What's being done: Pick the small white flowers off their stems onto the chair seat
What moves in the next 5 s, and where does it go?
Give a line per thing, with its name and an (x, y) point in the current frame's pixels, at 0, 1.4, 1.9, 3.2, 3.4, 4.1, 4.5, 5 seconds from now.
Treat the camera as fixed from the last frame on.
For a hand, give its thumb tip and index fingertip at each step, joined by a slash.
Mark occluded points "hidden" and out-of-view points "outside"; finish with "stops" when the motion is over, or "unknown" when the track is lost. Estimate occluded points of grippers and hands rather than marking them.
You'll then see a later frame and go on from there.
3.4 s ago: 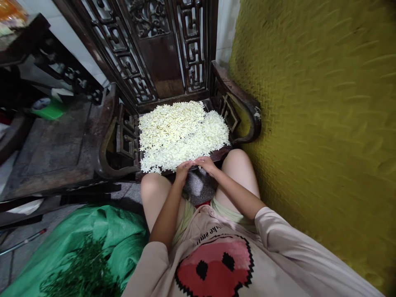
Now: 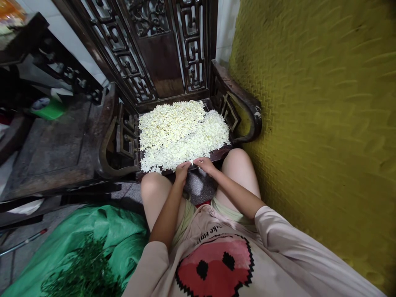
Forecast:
right hand: (194, 162)/(193, 164) (192, 162)/(192, 161) (193, 161)/(192, 162) (199, 151)/(202, 152) (192, 162)/(193, 163) (196, 156)/(197, 158) (203, 145)/(202, 145) (190, 163)/(192, 165)

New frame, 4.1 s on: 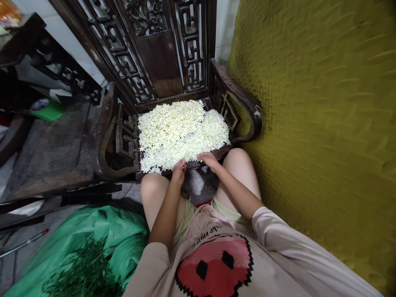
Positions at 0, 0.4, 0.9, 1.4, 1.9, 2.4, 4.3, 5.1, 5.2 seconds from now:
right hand: (196, 156)/(197, 158) (203, 145)/(202, 145) (190, 163)/(192, 165) (191, 162)/(192, 164) (199, 150)/(199, 154) (192, 162)/(194, 163) (189, 167)/(191, 168) stops

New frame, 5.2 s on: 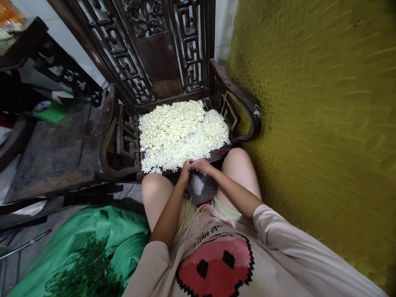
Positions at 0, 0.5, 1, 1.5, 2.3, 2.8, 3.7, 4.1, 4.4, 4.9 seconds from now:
right hand: (190, 167)/(190, 168) (191, 164)/(191, 167) (193, 161)/(192, 162) (191, 160)/(191, 163) (192, 161)/(191, 163) (192, 161)/(192, 163) (192, 162)/(192, 163) (191, 162)/(191, 163) (190, 162)/(190, 161) (192, 159)/(193, 160)

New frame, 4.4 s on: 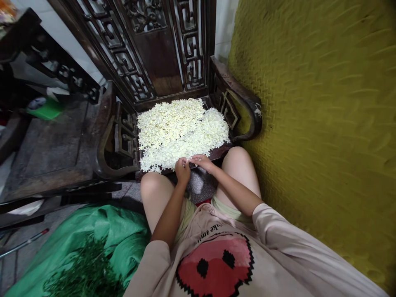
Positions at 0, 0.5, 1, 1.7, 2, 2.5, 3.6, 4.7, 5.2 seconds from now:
left hand: (187, 161)/(187, 161) (190, 159)/(189, 160) (190, 161)/(189, 162) (191, 161)/(188, 163) (185, 158)/(183, 161) (175, 157)/(174, 157) (167, 156)/(166, 157) (191, 162)/(189, 162) (190, 160)/(188, 161)

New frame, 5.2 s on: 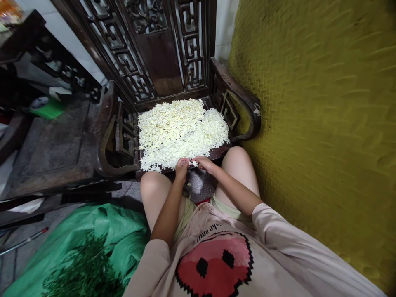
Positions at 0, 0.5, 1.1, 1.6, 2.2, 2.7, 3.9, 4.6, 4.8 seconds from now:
left hand: (190, 159)/(188, 160) (190, 159)/(188, 160) (190, 159)/(188, 160) (188, 159)/(186, 160) (198, 164)/(197, 161) (192, 161)/(192, 162) stops

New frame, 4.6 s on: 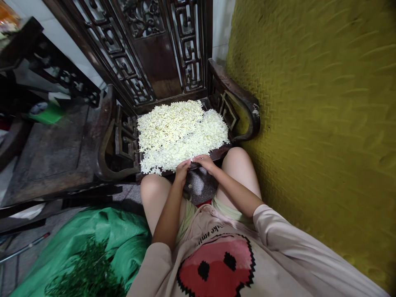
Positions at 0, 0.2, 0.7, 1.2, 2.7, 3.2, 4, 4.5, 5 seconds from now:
left hand: (191, 161)/(191, 160) (190, 161)/(191, 161) (192, 162)/(192, 163) (191, 162)/(191, 162) (189, 159)/(190, 162) (191, 160)/(191, 162) (188, 159)/(188, 162) (171, 156)/(170, 158) (163, 157)/(163, 157)
right hand: (193, 160)/(193, 160) (192, 161)/(192, 161) (192, 162)/(191, 162) (193, 160)/(193, 161) (192, 159)/(191, 161) (192, 160)/(192, 160) (193, 158)/(193, 159) (199, 152)/(199, 153) (194, 160)/(195, 161)

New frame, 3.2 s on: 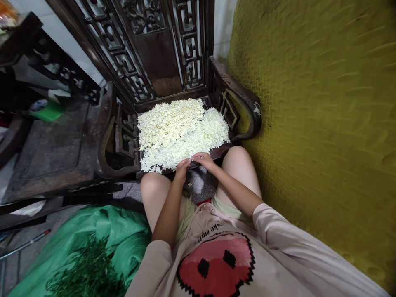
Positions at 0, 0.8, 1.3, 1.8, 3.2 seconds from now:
left hand: (191, 159)/(191, 161) (188, 158)/(188, 160) (171, 155)/(170, 156) (163, 156)/(163, 156) (169, 157)/(164, 155)
right hand: (192, 158)/(192, 158) (193, 156)/(194, 157) (199, 151)/(199, 152) (195, 159)/(195, 160) (195, 155)/(195, 156)

